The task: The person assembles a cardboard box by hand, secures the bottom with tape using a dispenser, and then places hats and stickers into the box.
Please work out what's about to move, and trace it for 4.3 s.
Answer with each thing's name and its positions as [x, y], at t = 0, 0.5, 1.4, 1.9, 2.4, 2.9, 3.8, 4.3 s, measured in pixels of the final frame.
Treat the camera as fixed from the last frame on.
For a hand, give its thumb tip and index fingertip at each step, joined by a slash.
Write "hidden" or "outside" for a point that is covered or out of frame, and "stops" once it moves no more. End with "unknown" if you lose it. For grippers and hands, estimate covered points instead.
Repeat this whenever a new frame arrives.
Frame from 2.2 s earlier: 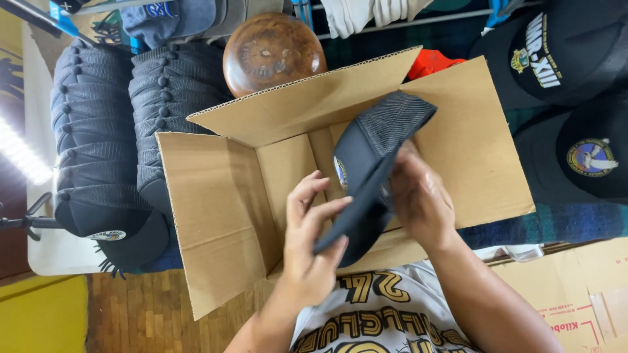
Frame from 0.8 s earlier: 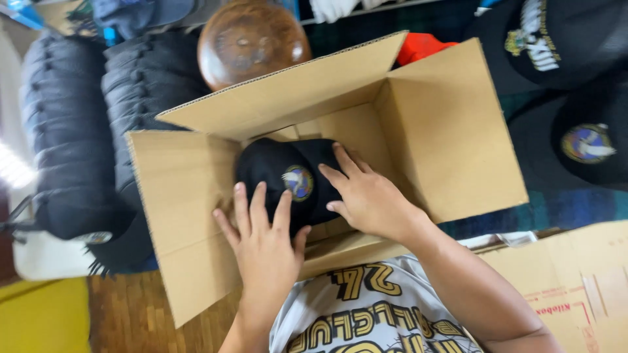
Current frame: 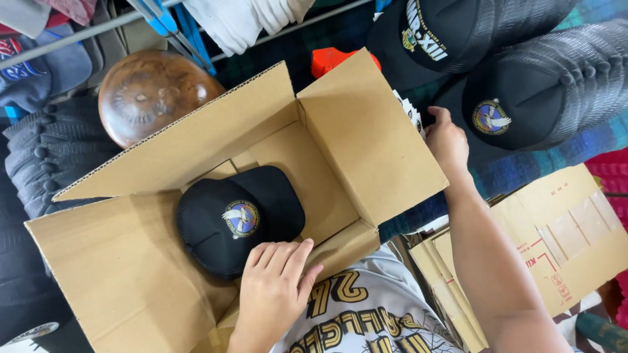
black cap with blue eagle emblem: [500, 110] [500, 110] [500, 110] [500, 110] [519, 102] [373, 187] [299, 186] [287, 173]
black and white logo sticker: hidden [429, 127] [467, 108] [354, 222] [313, 230] [268, 295] [257, 230] [238, 219]
left hand: [321, 261]/[311, 243] [330, 259]/[314, 236] [353, 237]/[346, 216] [353, 224]/[349, 209] [308, 226]/[312, 224] [257, 272]/[269, 274] [249, 224]/[256, 221] [236, 231]/[232, 257]
right hand: [429, 133]/[429, 114] [426, 131]/[442, 130] [491, 105]/[491, 111] [512, 92]/[574, 69] [500, 112]/[585, 57] [396, 221]/[412, 103] [338, 185]/[341, 161] [342, 172]/[350, 147]

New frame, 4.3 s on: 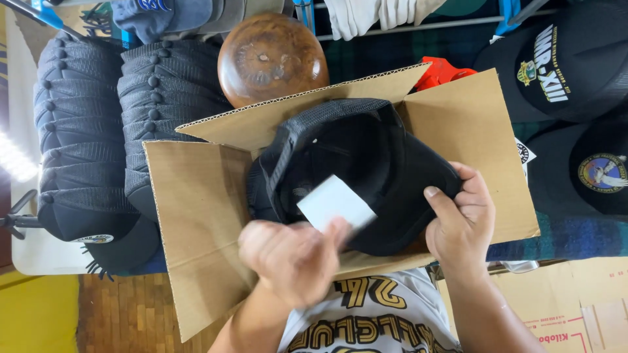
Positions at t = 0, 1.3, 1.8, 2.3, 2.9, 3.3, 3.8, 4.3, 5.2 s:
black cap with blue eagle emblem: [358, 172] [372, 170] [379, 179] [330, 196] [304, 186] [272, 190] stops
black cap with blue eagle emblem: [589, 172] [589, 172] [589, 172] [589, 172] [589, 172] [589, 172] [589, 172] [594, 160] [507, 201]
black and white logo sticker: [336, 206] [380, 170] [367, 187] hidden hidden hidden hidden hidden hidden
left hand: [329, 217]/[321, 241] [327, 244]/[274, 267] [359, 314]/[338, 170] [309, 239]/[270, 193] [325, 228]/[305, 195] [313, 228]/[317, 196] [308, 234]/[308, 194] [309, 228]/[304, 191] [395, 331]/[390, 194]
right hand: [428, 189]/[445, 168] [442, 193]/[466, 175] [437, 236]/[466, 237] [406, 220]/[367, 230] [351, 228]/[347, 205] [448, 207]/[452, 199] [627, 153]/outside [612, 156]/outside [576, 295]/outside

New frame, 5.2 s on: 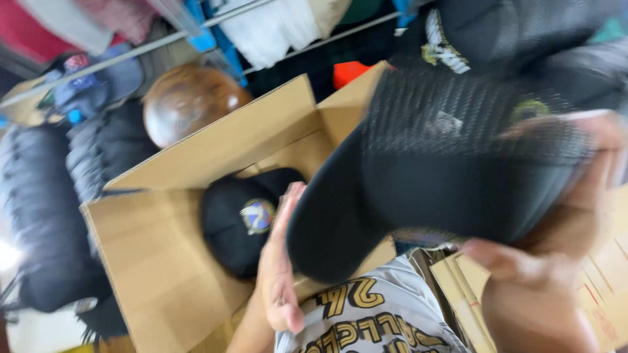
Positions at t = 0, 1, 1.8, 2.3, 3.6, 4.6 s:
black cap with blue eagle emblem: [437, 176] [316, 178] [269, 197] [298, 177] [323, 178] [307, 210]
black and white logo sticker: hidden hidden [445, 122] hidden [304, 194] hidden
left hand: [293, 324]/[291, 200] [219, 228]/[176, 222] [262, 237]/[247, 215] [274, 232]/[263, 220] [267, 240]/[228, 215] [263, 255]/[264, 220]
right hand: [465, 250]/[574, 132] [350, 210]/[348, 182] [445, 128]/[457, 105] unknown

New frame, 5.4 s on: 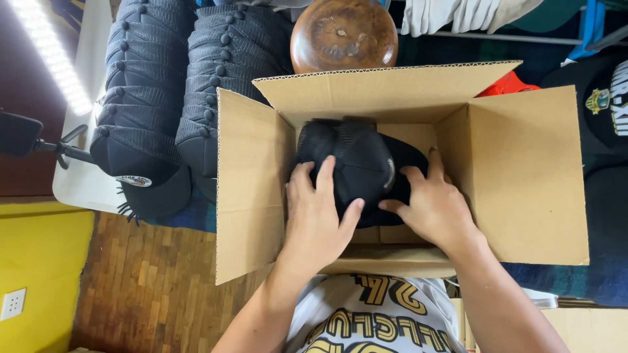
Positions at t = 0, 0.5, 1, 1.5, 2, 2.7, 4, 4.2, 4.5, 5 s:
black cap with blue eagle emblem: [368, 172] [350, 163] [366, 160] [358, 198] stops
black cap with yellow-ringed emblem: [608, 211] [608, 211] [608, 211] [608, 211] [608, 211] outside [427, 173] [417, 181] [433, 174] [402, 159]
left hand: [357, 201]/[327, 159] [349, 192]/[322, 151] [367, 209]/[343, 156] [421, 272]/[416, 230] [375, 264]/[378, 233] [400, 267]/[398, 213] [455, 205]/[462, 173] [445, 206]/[439, 182] [408, 164]/[396, 145] [406, 214]/[356, 163]
right hand: [382, 206]/[405, 173] [366, 212]/[375, 144] [394, 221]/[397, 166] outside outside outside [485, 219]/[496, 198] [474, 223]/[484, 202] [507, 219]/[518, 195] [479, 227]/[489, 210]

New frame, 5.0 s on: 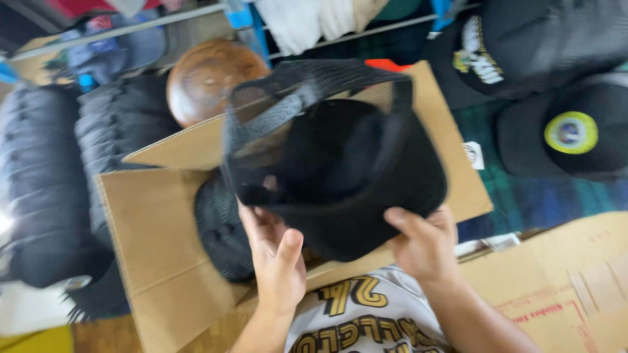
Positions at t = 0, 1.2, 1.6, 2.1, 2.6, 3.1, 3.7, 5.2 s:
black cap with yellow-ringed emblem: [334, 162] [265, 184] [268, 184] [314, 170] [357, 167] [363, 169] [333, 158] [316, 208]
black and white logo sticker: hidden [480, 131] [488, 132] [554, 128] [328, 203] [328, 207] [319, 186] hidden
left hand: [296, 232]/[252, 197] [293, 232]/[277, 208] [293, 229]/[277, 204] [305, 232]/[286, 228] [314, 242]/[303, 198] [318, 241]/[290, 180] [307, 233]/[296, 213] [192, 254]/[231, 184]
right hand: [389, 210]/[394, 192] [472, 141]/[481, 153] [488, 139]/[497, 139] [555, 144]/[561, 145] [345, 173]/[328, 165] [349, 177]/[335, 172] [358, 203]/[360, 191] [389, 212]/[365, 213]

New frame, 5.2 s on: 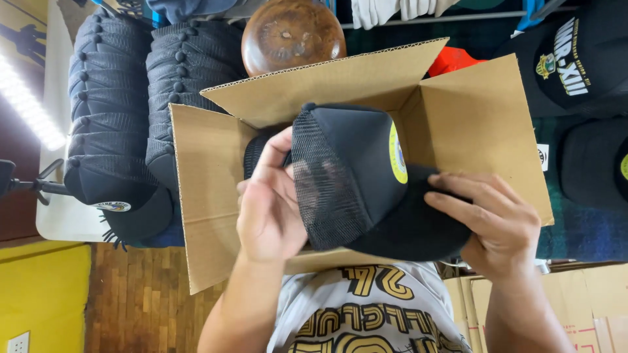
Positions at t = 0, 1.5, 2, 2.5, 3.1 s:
black cap with yellow-ringed emblem: [373, 184] [311, 179] [307, 174] [316, 178] [331, 176]
left hand: [261, 196]/[307, 138] [332, 226]/[304, 191] [324, 228]/[315, 207] [344, 223]/[331, 187] [357, 221]/[331, 190]
right hand: [453, 203]/[428, 198] [335, 218]/[335, 142] [330, 213]/[334, 143] [385, 225]/[381, 177] [558, 169]/[567, 162]

